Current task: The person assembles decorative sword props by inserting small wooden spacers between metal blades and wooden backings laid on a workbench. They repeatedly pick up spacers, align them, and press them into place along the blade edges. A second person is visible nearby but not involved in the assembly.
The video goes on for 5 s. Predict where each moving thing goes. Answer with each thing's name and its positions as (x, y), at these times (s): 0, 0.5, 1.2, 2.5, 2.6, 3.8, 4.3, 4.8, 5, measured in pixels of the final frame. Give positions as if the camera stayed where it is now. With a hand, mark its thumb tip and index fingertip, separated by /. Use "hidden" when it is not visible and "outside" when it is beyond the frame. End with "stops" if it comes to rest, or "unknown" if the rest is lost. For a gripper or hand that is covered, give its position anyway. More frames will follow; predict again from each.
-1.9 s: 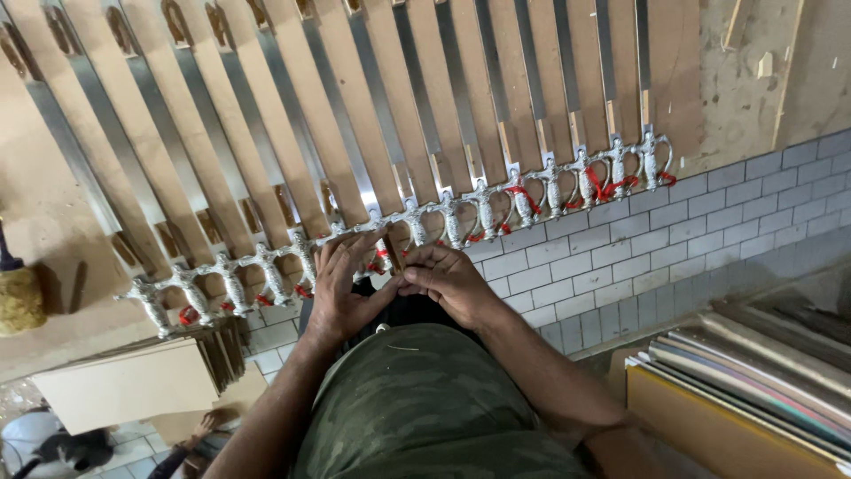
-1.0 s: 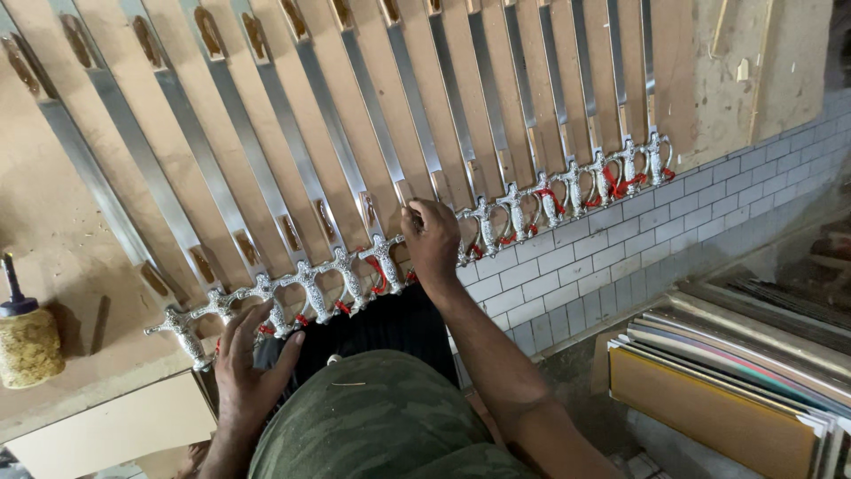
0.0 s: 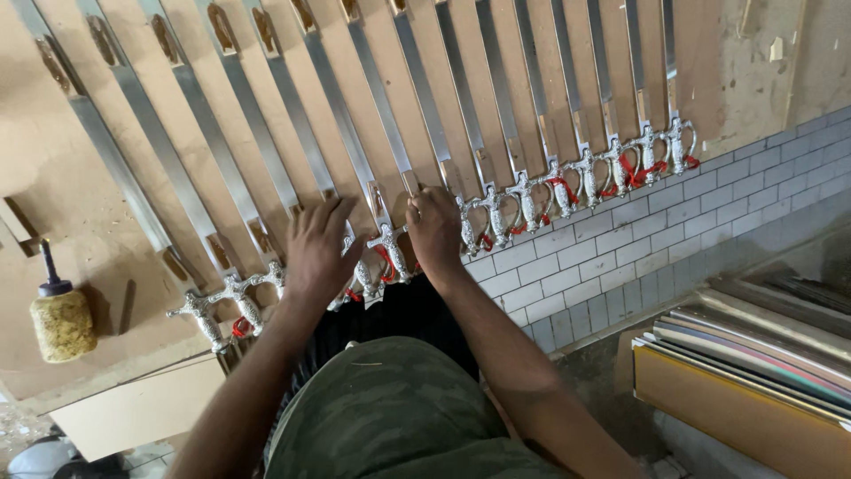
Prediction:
small wooden spacer: (378, 202) (376, 204) (371, 270) (374, 200) stops
small wooden spacer: (330, 196) (330, 196) (330, 196) (330, 196) (330, 196) (329, 220) (335, 284) (329, 205) (332, 206)
left hand: (365, 239)/(352, 197) (381, 220)/(384, 168) (377, 299)/(360, 239) (305, 301)/(269, 255) (306, 299)/(271, 253) (348, 253)/(314, 189) (335, 312)/(293, 254) (281, 317)/(231, 273) (283, 321)/(236, 278)
right hand: (412, 202)/(414, 204) (408, 200)/(412, 198) (390, 282)/(385, 279) (373, 220)/(376, 217) (373, 220)/(375, 218) (383, 246)/(393, 235) (350, 292)/(348, 285) (327, 228)/(335, 219) (331, 230)/(337, 221)

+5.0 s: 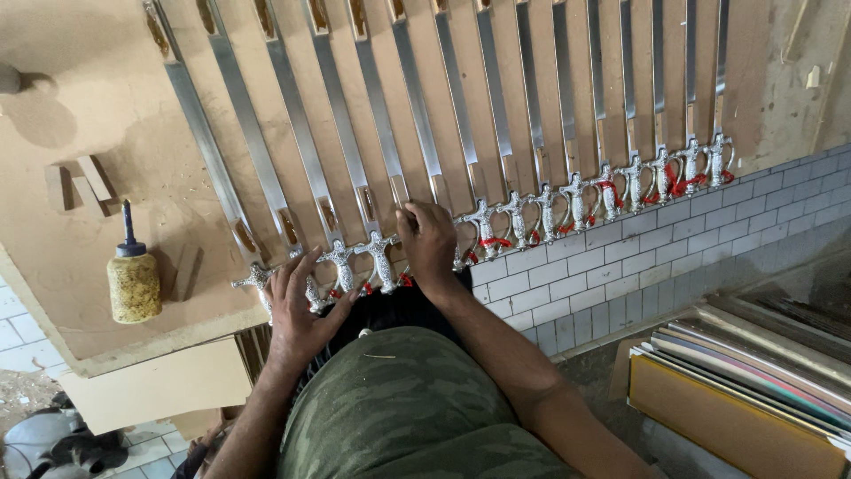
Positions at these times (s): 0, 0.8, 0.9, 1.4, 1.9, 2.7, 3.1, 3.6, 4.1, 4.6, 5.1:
small wooden spacer: (367, 205) (367, 205) (367, 205) (364, 203) (404, 272) (367, 208) (365, 204) (365, 204) stops
left hand: (352, 298)/(316, 251) (363, 264)/(334, 218) (364, 254)/(344, 205) (369, 223)/(363, 169) (419, 305)/(398, 252) (241, 311)/(225, 293) (234, 319)/(221, 299) (232, 311)/(219, 293) (239, 305)/(229, 287) (311, 251)/(298, 223) (331, 236)/(324, 183)
right hand: (400, 213)/(407, 205) (395, 215)/(399, 216) (397, 214)/(399, 213) (442, 229)/(447, 219) (426, 286)/(417, 278) (365, 227)/(373, 218) (364, 224)/(371, 216) (365, 224)/(369, 220) (366, 229)/(368, 224) (364, 225)/(365, 220) (397, 265)/(403, 259)

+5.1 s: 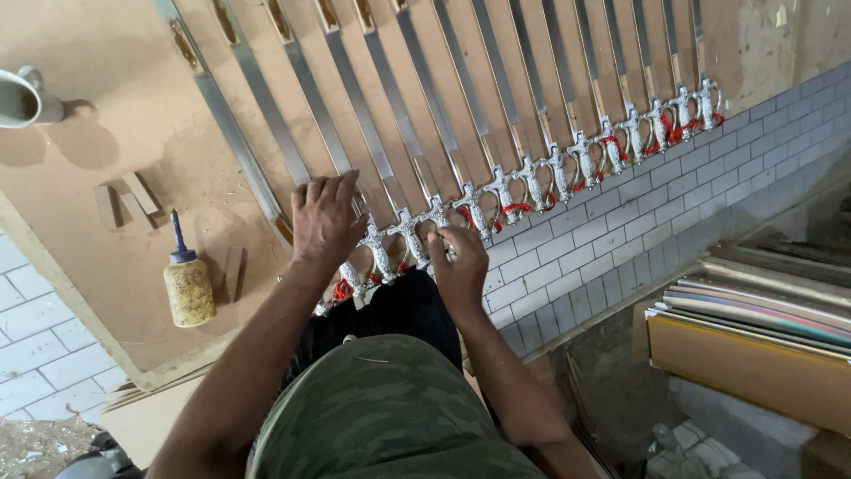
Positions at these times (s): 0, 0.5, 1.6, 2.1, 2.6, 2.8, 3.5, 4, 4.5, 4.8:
small wooden spacer: (359, 204) (360, 260) (357, 202) stops
small wooden spacer: (321, 216) (321, 216) (321, 216) (321, 216) (322, 222) (321, 218) (323, 275) (317, 214) stops
left hand: (367, 219)/(355, 168) (361, 283)/(330, 223) (297, 298)/(285, 286) (298, 296)/(288, 288) (334, 233)/(314, 189) (330, 230)/(316, 188) (329, 304)/(293, 267) (291, 304)/(275, 289) stops
right hand: (432, 238)/(436, 231) (374, 263)/(371, 258) (359, 221)/(364, 213) (355, 222)/(359, 222) (391, 221)/(396, 212) (435, 232)/(437, 224) (345, 286)/(343, 282) (321, 229)/(329, 219) (314, 232)/(321, 222) (311, 232)/(321, 227)

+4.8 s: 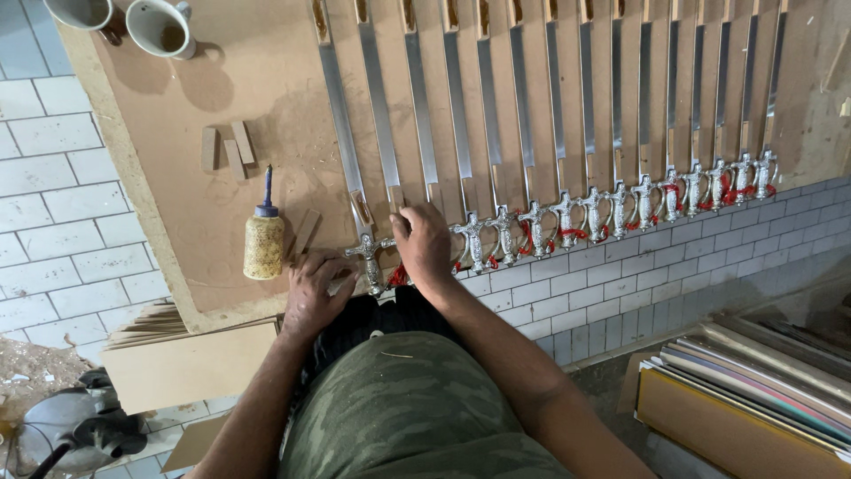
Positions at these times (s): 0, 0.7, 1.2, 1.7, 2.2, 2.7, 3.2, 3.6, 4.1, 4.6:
small wooden spacer: (360, 210) (361, 213) (361, 212) (371, 262) (361, 206) (361, 206) (361, 205) (360, 206) (364, 211) (365, 214)
left hand: (356, 277)/(349, 263) (377, 231)/(353, 189) (387, 230)/(358, 185) (365, 286)/(343, 252) (353, 284)/(346, 267) (352, 283)/(345, 268) (353, 283)/(349, 269) (355, 284)/(349, 271) (360, 283)/(357, 271) (358, 264)/(344, 253)
right hand: (391, 214)/(401, 212) (431, 224)/(441, 220) (431, 244)/(432, 238) (384, 264)/(389, 256) (353, 223)/(367, 222) (353, 224)/(365, 222) (349, 223)/(363, 220) (351, 220)/(360, 217) (363, 234)/(381, 224) (498, 250)/(502, 245)

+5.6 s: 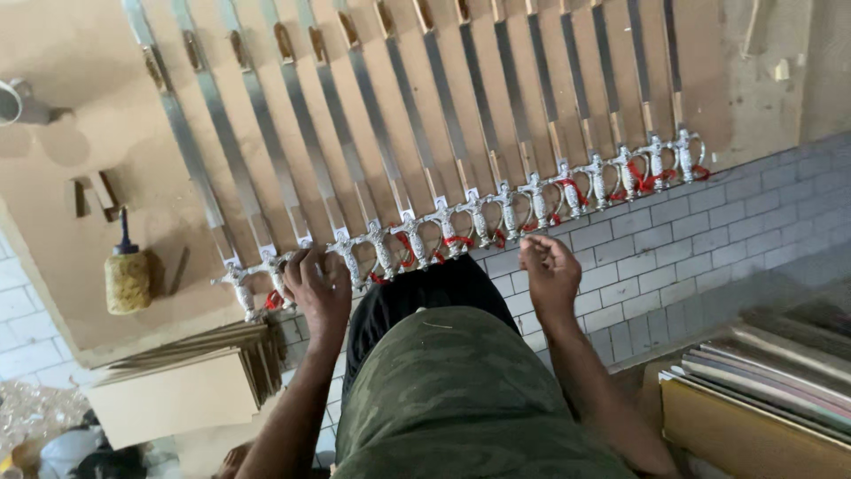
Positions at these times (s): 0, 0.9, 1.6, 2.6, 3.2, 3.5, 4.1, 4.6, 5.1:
small wooden spacer: (463, 11) (463, 11) (466, 82) (485, 66) (463, 29) (462, 30) (466, 19) stops
left hand: (337, 260)/(316, 247) (465, 190)/(445, 166) (466, 93)/(461, 98) (485, 109)/(451, 108) (448, 149)/(428, 148) (455, 139)/(436, 134) (478, 45)/(470, 13) (479, 53)/(471, 11) (480, 58)/(468, 18)
right hand: (523, 244)/(526, 237) (481, 41)/outside (483, 86)/(476, 18) (492, 82)/(497, 19) (471, 38)/outside (472, 39)/outside (488, 49)/(485, 7) (481, 52)/(478, 9) (481, 49)/outside

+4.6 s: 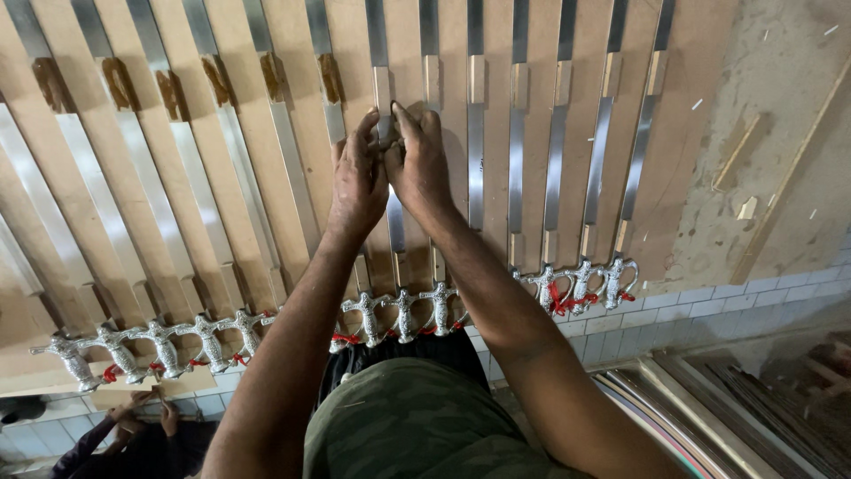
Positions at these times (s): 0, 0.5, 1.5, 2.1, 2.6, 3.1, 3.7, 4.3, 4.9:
small wooden spacer: (330, 79) (330, 79) (330, 79) (338, 186) (322, 136) (330, 84) (327, 85) (328, 84) (311, 93)
left hand: (384, 150)/(377, 100) (388, 151)/(376, 104) (339, 109)/(307, 9) (355, 219)/(290, 151) (279, 280)/(211, 239) (226, 366)/(193, 338) (225, 362)/(193, 333) (228, 363)/(197, 333) (201, 370)/(170, 341)
right hand: (392, 141)/(393, 91) (391, 141)/(397, 85) (410, 167)/(434, 106) (361, 199)/(353, 191) (323, 159)/(330, 147) (322, 104)/(331, 94) (322, 108)/(327, 100) (322, 107)/(325, 104) (271, 112)/(301, 87)

